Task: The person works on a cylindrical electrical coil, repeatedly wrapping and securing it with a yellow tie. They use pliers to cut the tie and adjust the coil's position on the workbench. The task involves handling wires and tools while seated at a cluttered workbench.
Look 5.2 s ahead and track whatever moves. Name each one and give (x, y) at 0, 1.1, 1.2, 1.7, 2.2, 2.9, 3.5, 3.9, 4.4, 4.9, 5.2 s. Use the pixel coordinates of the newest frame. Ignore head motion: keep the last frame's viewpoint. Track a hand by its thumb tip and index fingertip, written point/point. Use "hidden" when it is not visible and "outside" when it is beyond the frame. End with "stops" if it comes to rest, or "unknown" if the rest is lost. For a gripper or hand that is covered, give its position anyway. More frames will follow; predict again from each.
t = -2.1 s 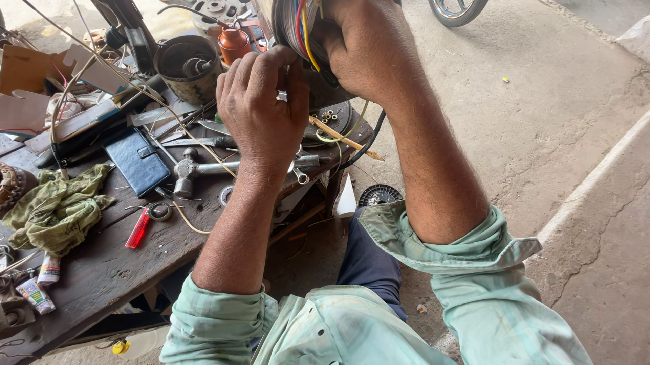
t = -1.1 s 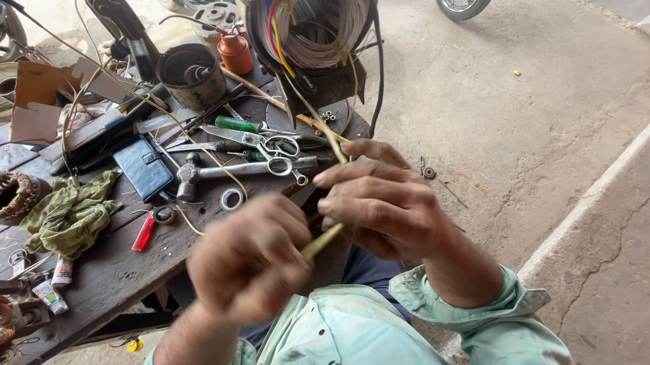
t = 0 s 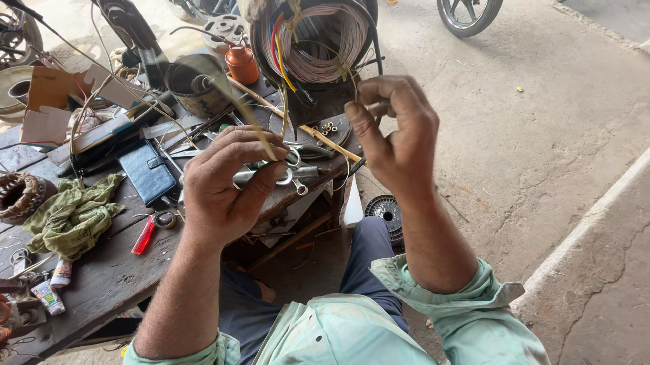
yellow tie string: (259, 132) (344, 70) (336, 53) (321, 140) (323, 64) (341, 179) (298, 91) (304, 92) (300, 89) (299, 83) (297, 89)
cylindrical motor coil: (315, 39) (315, 39) (315, 39) (315, 39) (315, 39) (305, 46) (300, 43) (305, 41) stops
left hand: (287, 163)/(281, 153) (308, 141)/(309, 131) (308, 138)/(308, 129) (309, 134)/(310, 121) (306, 134)/(304, 119) (295, 130)/(303, 110) (309, 117)/(307, 105) (308, 117)/(306, 98) (305, 113)/(303, 96) (302, 111)/(300, 90) (303, 114)/(296, 102)
right hand: (350, 102)/(356, 92) (359, 59)/(368, 55) (355, 52)/(365, 47) (326, 46)/(329, 35) (336, 69)/(343, 68) (323, 47)/(325, 44) (320, 39)/(324, 33) (329, 46)/(337, 36) (332, 42)/(336, 39) stops

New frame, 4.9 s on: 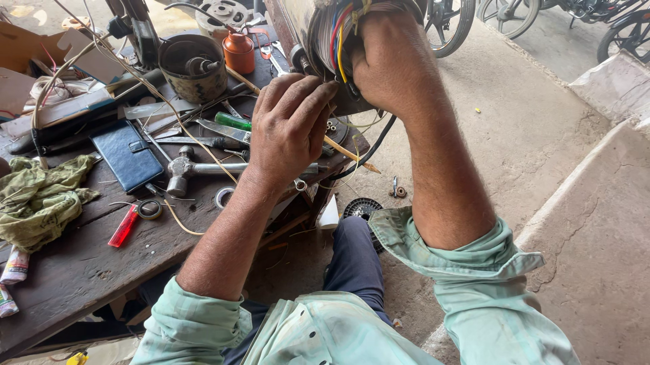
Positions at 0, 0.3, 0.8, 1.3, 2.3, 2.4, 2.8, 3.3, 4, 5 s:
yellow tie string: (325, 77) (324, 83) (327, 86) (324, 82) (327, 112) (327, 110) (325, 100) (322, 99) (341, 187) (320, 101)
left hand: (330, 105)/(333, 83) (331, 108)/(328, 95) (336, 106)/(334, 95) (331, 105)/(330, 93) (329, 101)/(330, 84) (325, 105)/(325, 81) (307, 91)/(300, 77) (317, 72)/(307, 53) (314, 70)/(312, 59) (309, 63)/(306, 63)
right hand: (359, 44)/(363, 41) (363, 43)/(361, 40) (365, 43)/(360, 40) (362, 39)/(356, 34) (353, 43)/(357, 37) (353, 44)/(356, 39) (352, 48)/(353, 43) (351, 49)/(355, 31) (347, 50)/(346, 35) (346, 47)/(340, 34)

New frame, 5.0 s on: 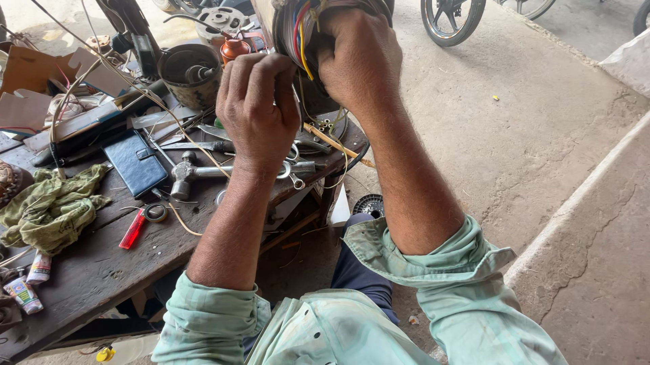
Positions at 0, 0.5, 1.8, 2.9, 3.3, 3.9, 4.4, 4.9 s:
yellow tie string: (303, 99) (340, 66) (311, 74) (321, 90) (320, 84) (322, 73) (327, 100) (317, 74)
cylindrical motor coil: (313, 28) (328, 31) (314, 31) (329, 31) stops
left hand: (286, 63)/(282, 63) (293, 108)/(290, 109) (279, 91)/(275, 91) (312, 117)/(318, 98) (252, 63)/(253, 66) (298, 71)/(295, 67) (311, 108)/(295, 89) (246, 84)/(250, 78)
right hand: (326, 44)/(319, 31) (334, 70)/(337, 48) (336, 49)/(345, 50) (318, 59)/(320, 48) (348, 61)/(364, 42) (330, 77)/(348, 20) (336, 84)/(356, 60) (364, 62)/(376, 39)

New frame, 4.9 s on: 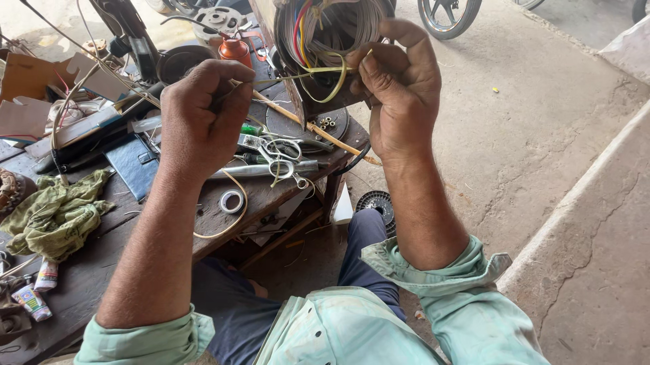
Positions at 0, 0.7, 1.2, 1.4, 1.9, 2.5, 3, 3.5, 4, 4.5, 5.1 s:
yellow tie string: (320, 73) (342, 68) (336, 61) (328, 59) (312, 64) (317, 51) (314, 53) (346, 63) (330, 73) (337, 73) (331, 67)
left hand: (248, 85)/(251, 79) (272, 95)/(271, 93) (252, 73)/(227, 104) (226, 95)/(211, 119) (299, 95)/(280, 38) (285, 113)/(283, 54) (300, 97)/(289, 60) (314, 70)/(314, 59) (301, 90)/(321, 47) (309, 71)/(313, 52) (311, 67)/(315, 42)
right hand: (367, 59)/(379, 35) (504, 33)/(492, 41) (401, 68)/(436, 67) (398, 65)/(426, 62) (313, 88)/(332, 64) (309, 89)/(325, 54) (315, 90)/(326, 54) (330, 86)/(330, 64) (329, 92)/(332, 65) (313, 97)/(333, 52) (308, 76)/(322, 50)

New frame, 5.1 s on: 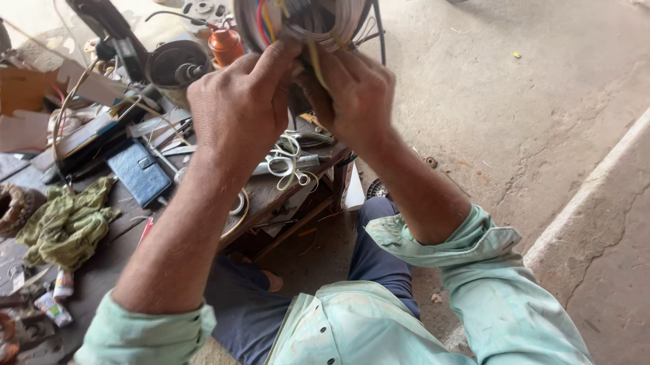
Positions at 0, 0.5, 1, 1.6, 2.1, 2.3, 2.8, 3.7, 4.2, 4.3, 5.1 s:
yellow tie string: (315, 59) (294, 95) (291, 56) (320, 81) (302, 95) (303, 90) (306, 83) (296, 56) (328, 157) (297, 134) (281, 64)
large metal scissors: (276, 157) (276, 157) (276, 157) (276, 157) (276, 157) (276, 157) (276, 157) (276, 157) (276, 157) (276, 157) (217, 142)
cylindrical motor coil: (303, 20) (305, 9) (312, 5) (313, 10) (313, 10) (313, 10) (313, 10) (310, 12) (303, 17) stops
left hand: (293, 61)/(292, 32) (284, 130)/(290, 137) (254, 90)/(246, 111) (327, 142)/(329, 112) (317, 163)/(323, 155) (299, 176)/(308, 168) (296, 110)/(300, 103) (254, 75)/(245, 98) (239, 94)/(246, 107) (247, 90)/(257, 95) (307, 76)/(277, 80)
right hand: (291, 70)/(304, 40) (378, 44)/(356, 90) (344, 31)/(377, 45) (360, 157)/(349, 161) (330, 146)/(313, 110) (317, 145)/(306, 117) (327, 109)/(327, 84) (386, 2)/(383, 34) (318, 130)/(314, 147) (280, 145)/(281, 138) (250, 153)/(254, 125)

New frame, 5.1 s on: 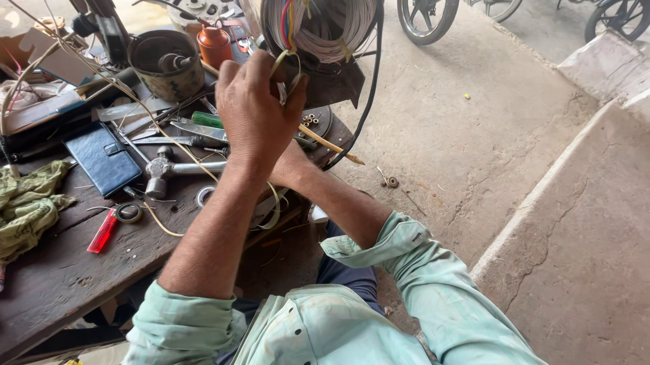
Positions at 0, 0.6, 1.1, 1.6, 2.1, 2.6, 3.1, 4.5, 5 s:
yellow tie string: (284, 63) (271, 71) (265, 73) (269, 83) (176, 89) (282, 139) (273, 180) stops
large metal scissors: (208, 131) (298, 151) (357, 157) (357, 109) (310, 189) (196, 121) (266, 151) stops
left hand: (307, 78)/(280, 77) (246, 97)/(247, 96) (230, 101)/(233, 102) (241, 114)/(242, 114) (165, 104)/(158, 103) (298, 117)/(277, 76) (295, 53)/(310, 25) (284, 67)/(308, 44) (295, 77)/(302, 49)
right hand: (236, 149)/(241, 122) (334, 166)/(342, 166) (403, 199)/(388, 190) (414, 137)/(388, 148) (343, 221)/(348, 215) (274, 157)/(280, 155) (337, 61)/(329, 39) (341, 79)/(337, 57) (327, 103)/(340, 76)

